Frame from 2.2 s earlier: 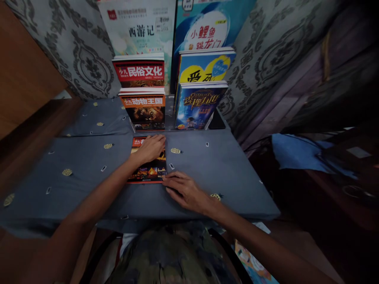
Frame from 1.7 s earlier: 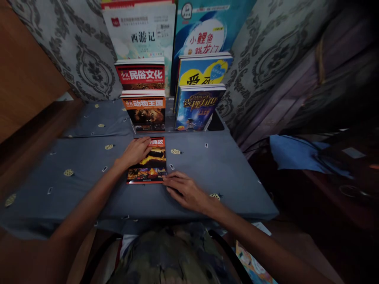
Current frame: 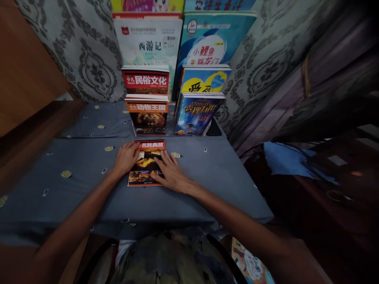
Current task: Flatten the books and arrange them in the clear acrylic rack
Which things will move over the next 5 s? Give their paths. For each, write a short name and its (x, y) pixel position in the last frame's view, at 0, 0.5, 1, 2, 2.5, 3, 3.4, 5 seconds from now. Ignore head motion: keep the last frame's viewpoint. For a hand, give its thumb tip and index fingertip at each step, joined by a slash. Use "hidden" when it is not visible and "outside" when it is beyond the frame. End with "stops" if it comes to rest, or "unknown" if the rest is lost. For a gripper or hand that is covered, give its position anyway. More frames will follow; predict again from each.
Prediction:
red and black paperback book (名胜典故): (148, 162) (147, 160) (152, 149) (159, 143) (159, 149) (156, 153) (156, 154) (152, 143)
left hand: (138, 149)/(140, 143) (142, 146)/(143, 145) (138, 132)/(141, 131) (129, 144)/(143, 143) (136, 148)/(144, 148) unknown
right hand: (150, 177)/(152, 159) (154, 171)/(155, 153) (170, 147)/(170, 130) unknown

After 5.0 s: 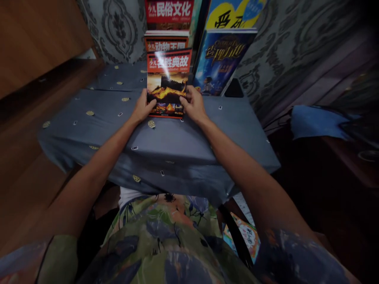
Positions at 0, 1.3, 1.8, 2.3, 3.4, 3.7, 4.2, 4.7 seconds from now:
red and black paperback book (名胜典故): (168, 87) (168, 91) (168, 83) (169, 65) (167, 58) (168, 60) stops
left hand: (159, 100)/(154, 92) (154, 99)/(156, 95) (155, 88)/(156, 89) (155, 74)/(156, 73) (151, 64)/(151, 64) (151, 67)/(152, 67) (150, 63)/(149, 50) (151, 68)/(151, 60)

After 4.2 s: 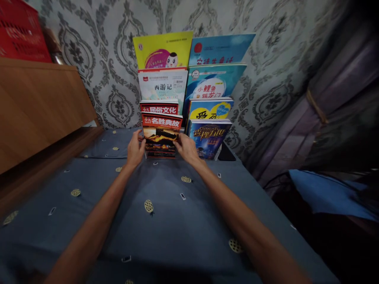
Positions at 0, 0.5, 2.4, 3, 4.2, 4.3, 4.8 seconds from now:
left hand: (144, 140)/(143, 131) (145, 142)/(145, 136) (156, 132)/(163, 120) (147, 136)/(146, 125) unknown
right hand: (175, 142)/(174, 140) (174, 143)/(173, 140) (177, 140)/(172, 135) (174, 141)/(172, 130) (172, 139)/(176, 124) (172, 138)/(175, 123) (171, 141)/(177, 121)

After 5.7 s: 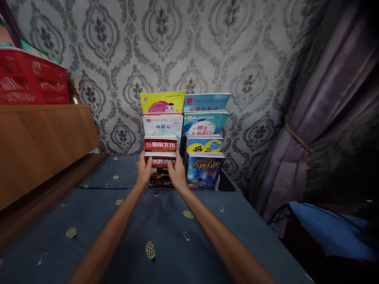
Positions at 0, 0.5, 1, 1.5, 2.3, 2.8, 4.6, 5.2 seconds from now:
left hand: (150, 156)/(147, 148) (151, 144)/(148, 136) (145, 140)/(148, 136) (148, 134)/(148, 128) (147, 125)/(148, 124) (143, 120)/(139, 118) (192, 147)/(192, 135) (195, 149)/(195, 139)
right hand: (168, 161)/(174, 149) (168, 150)/(175, 138) (171, 148)/(174, 138) (171, 143)/(180, 133) (172, 144)/(178, 133) (174, 144)/(176, 131) unknown

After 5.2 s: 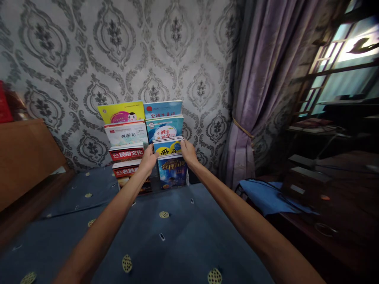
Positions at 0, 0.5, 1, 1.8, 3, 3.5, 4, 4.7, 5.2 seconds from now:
left hand: (161, 152)/(160, 143) (156, 153)/(156, 140) (155, 157)/(152, 140) (159, 170)/(160, 154) (157, 157)/(159, 146) (158, 157)/(158, 145) (156, 153)/(158, 141) (152, 134)/(149, 118) (152, 195)/(151, 218)
right hand: (180, 138)/(176, 140) (178, 140)/(176, 135) (183, 143)/(183, 136) (184, 154)/(180, 148) (178, 143)/(173, 139) (178, 144)/(173, 139) (178, 140)/(176, 134) (178, 126)/(176, 118) (180, 182)/(174, 200)

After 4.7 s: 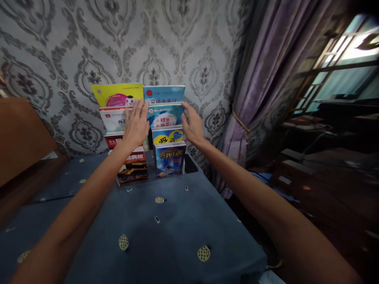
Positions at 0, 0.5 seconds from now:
left hand: (152, 120)/(149, 103) (150, 182)/(149, 204)
right hand: (180, 113)/(178, 105) (179, 170)/(171, 188)

